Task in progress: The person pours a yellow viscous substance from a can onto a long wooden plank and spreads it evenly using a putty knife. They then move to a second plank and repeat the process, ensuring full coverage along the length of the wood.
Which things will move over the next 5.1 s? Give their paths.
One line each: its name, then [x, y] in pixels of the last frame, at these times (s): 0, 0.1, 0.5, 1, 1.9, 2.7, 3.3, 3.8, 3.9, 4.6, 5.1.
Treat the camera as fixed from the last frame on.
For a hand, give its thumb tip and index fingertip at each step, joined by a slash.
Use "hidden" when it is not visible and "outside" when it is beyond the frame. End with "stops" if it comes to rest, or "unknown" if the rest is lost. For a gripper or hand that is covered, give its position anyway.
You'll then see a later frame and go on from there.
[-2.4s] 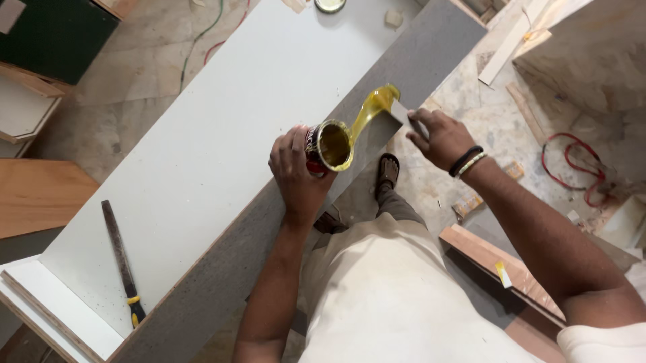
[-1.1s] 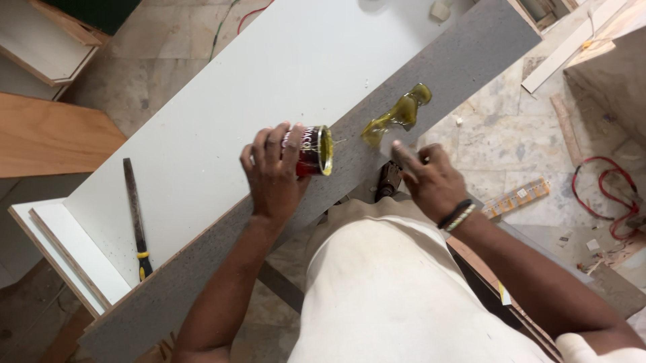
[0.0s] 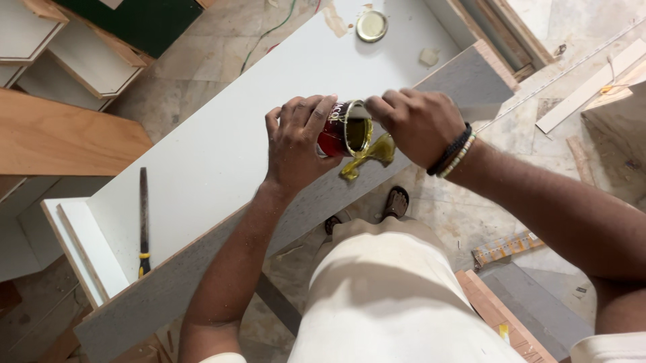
red and black adhesive can: [341, 128] [348, 123] [391, 100] [405, 80] [448, 80] [396, 89] [332, 129] [309, 148] [298, 134] [261, 86] [275, 100]
flat white spreader strip: [419, 112] [426, 105] [453, 102] [476, 90] [528, 115] [474, 139] [399, 178] [360, 194] [356, 191] [369, 186] [439, 178]
left hand: [342, 151]/[333, 98] [353, 147]/[342, 92] [403, 131]/[392, 66] [418, 104]/[405, 44] [439, 107]/[453, 39] [400, 107]/[393, 52] [339, 146]/[313, 99] [315, 165]/[279, 121] [305, 157]/[265, 111] [280, 102]/[247, 76] [291, 185]/[266, 162]
right hand: [377, 108]/[376, 102] [383, 106]/[382, 100] [422, 103]/[414, 97] [481, 85]/[476, 78] [535, 131]/[535, 109] [474, 161]/[471, 138] [399, 204]/[394, 178] [362, 219]/[354, 196] [359, 217]/[350, 198] [375, 192]/[372, 170] [438, 176]/[444, 152]

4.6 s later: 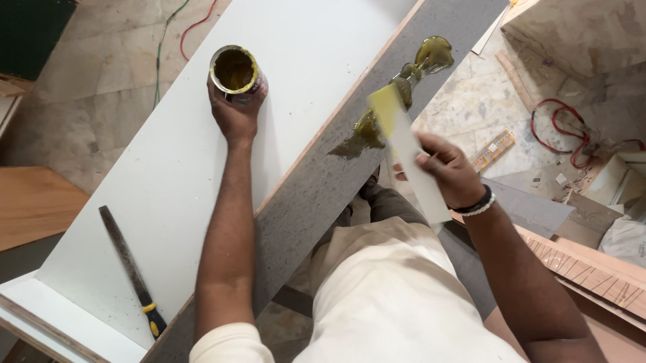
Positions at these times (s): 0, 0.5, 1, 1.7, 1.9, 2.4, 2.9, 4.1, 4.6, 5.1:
red and black adhesive can: [237, 75] [256, 90] [256, 90] [256, 90] [256, 90] [256, 90] [256, 90] [256, 90] [256, 90] hidden
flat white spreader strip: [410, 154] [467, 126] [496, 66] [484, 60] [483, 63] [495, 30] [528, 16] [518, 68] [520, 29] [515, 70]
long grey laminate plank: [318, 187] [318, 187] [318, 187] [318, 187] [318, 187] [318, 187] [314, 207] [311, 172] [311, 175] [329, 169]
left hand: [271, 88]/[221, 66] [322, 177]/[282, 160] [382, 204]/[321, 158] [403, 196]/[356, 152] [405, 193]/[357, 149] [409, 194]/[359, 152] [412, 195]/[364, 154] [434, 111]/[447, 107] [437, 121]/[450, 118] [434, 131]/[442, 122]
right hand: [420, 159]/[407, 137] [469, 124]/[464, 98] [503, 75]/[499, 57] [492, 77]/[487, 61] [494, 72]/[488, 62] [506, 35]/[498, 25] [536, 31]/[528, 12] [542, 73]/[522, 66] [542, 24]/[516, 29] [534, 50]/[516, 70]

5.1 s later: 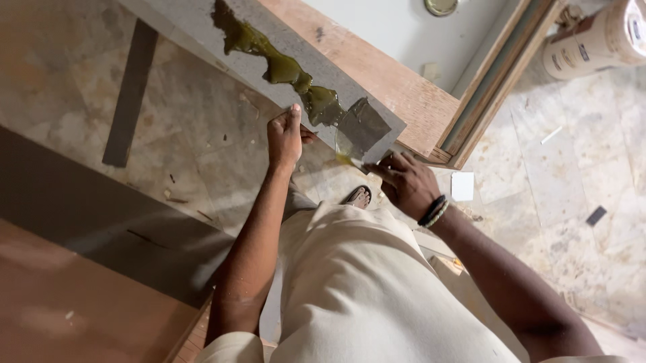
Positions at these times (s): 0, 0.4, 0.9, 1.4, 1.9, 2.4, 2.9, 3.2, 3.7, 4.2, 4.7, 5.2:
flat white spreader strip: [365, 166] [372, 146] [356, 147] [321, 187] [305, 154] [285, 137] [301, 175] [314, 183] [306, 137] [307, 162] [360, 185] [387, 195]
long grey laminate plank: [252, 55] [269, 63] [257, 76] [271, 100] [257, 115] [255, 121] [248, 118] [250, 114] [258, 103] [260, 100] [236, 44] outside
left hand: [296, 104]/[309, 120] [299, 108]/[309, 123] [269, 128]/[285, 138] [263, 137]/[279, 143] [232, 148]/[250, 156] [226, 151]/[242, 160] [221, 145]/[237, 150] [225, 139]/[237, 154] [244, 135]/[260, 140] [246, 133]/[263, 136] [268, 113]/[284, 113] [336, 110]/[344, 131]
right hand: [385, 177]/[366, 166] [387, 163]/[374, 147] [370, 157]/[356, 146] [349, 190]/[324, 187] [322, 156]/[308, 152] [310, 136]/[290, 136] [317, 173]/[299, 172] [334, 183]/[317, 181] [328, 141]/[311, 131] [326, 166]/[311, 160] [366, 193]/[362, 181] [402, 190]/[410, 165]

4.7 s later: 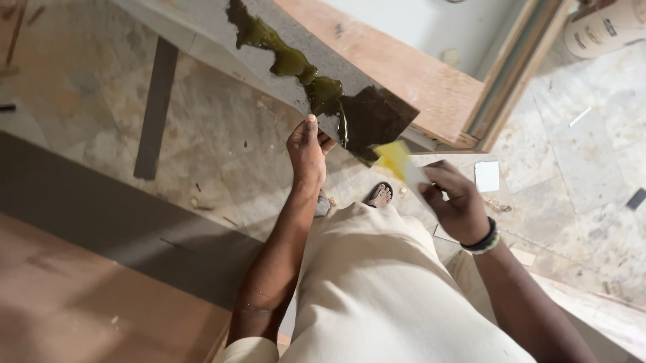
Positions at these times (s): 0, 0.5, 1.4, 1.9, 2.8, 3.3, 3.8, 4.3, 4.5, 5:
flat white spreader strip: [414, 178] [439, 186] [404, 128] [418, 133] [452, 129] [455, 159] [472, 127] [476, 128] [495, 119] [484, 104]
long grey laminate plank: [273, 55] outside [239, 36] [303, 56] stops
left hand: [311, 118]/[325, 117] [377, 108]/[384, 127] [239, 40]/outside [236, 74]/outside [273, 77]/outside [301, 97]/[331, 15] [308, 102]/[336, 27] stops
right hand: [421, 186]/[415, 174] [455, 179]/[459, 155] [404, 128]/[425, 109] [415, 138]/[438, 123] [431, 146]/[456, 127] [444, 172]/[448, 165] [464, 132]/[476, 127] [481, 119]/[492, 111] [498, 121]/[496, 120] [485, 117]/[486, 111]

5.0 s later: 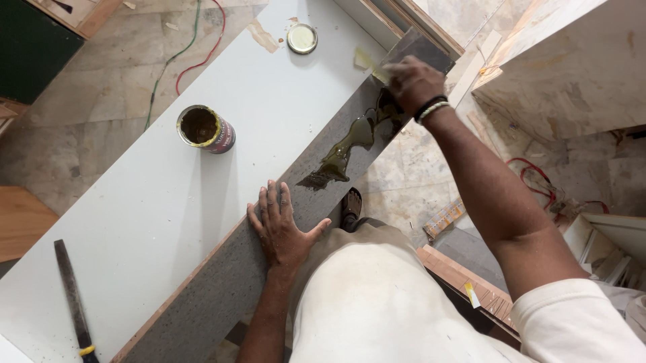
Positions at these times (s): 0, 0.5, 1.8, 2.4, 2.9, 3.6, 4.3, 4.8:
flat white spreader strip: [382, 73] [413, 116] [387, 105] [392, 90] [376, 104] [364, 157] [410, 100] [416, 144]
right hand: [393, 76]/[388, 72] [423, 127]/[419, 121] [395, 117]/[396, 113] [397, 96]/[397, 93] [387, 112]/[386, 105] [369, 172]/[366, 157] [415, 123]/[413, 106] [421, 149]/[411, 140]

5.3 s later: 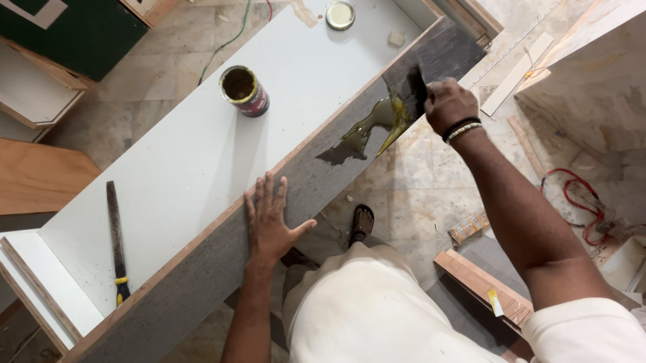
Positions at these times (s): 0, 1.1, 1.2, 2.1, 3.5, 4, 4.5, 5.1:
flat white spreader strip: [421, 87] [348, 152] [344, 160] [407, 95] [323, 170] [398, 152] [394, 108] [331, 105]
left hand: [315, 224]/[281, 177] [311, 205]/[279, 166] [311, 205]/[279, 166] [313, 206]/[283, 166] [316, 209]/[278, 162] [278, 243]/[247, 192] [274, 245]/[247, 198] [273, 246]/[247, 198]
right hand: [428, 97]/[428, 92] [359, 169]/[350, 154] [358, 181]/[349, 167] [412, 107]/[409, 106] [336, 186]/[333, 175] [393, 138]/[396, 125] [398, 117]/[398, 114] [335, 119]/[339, 115]

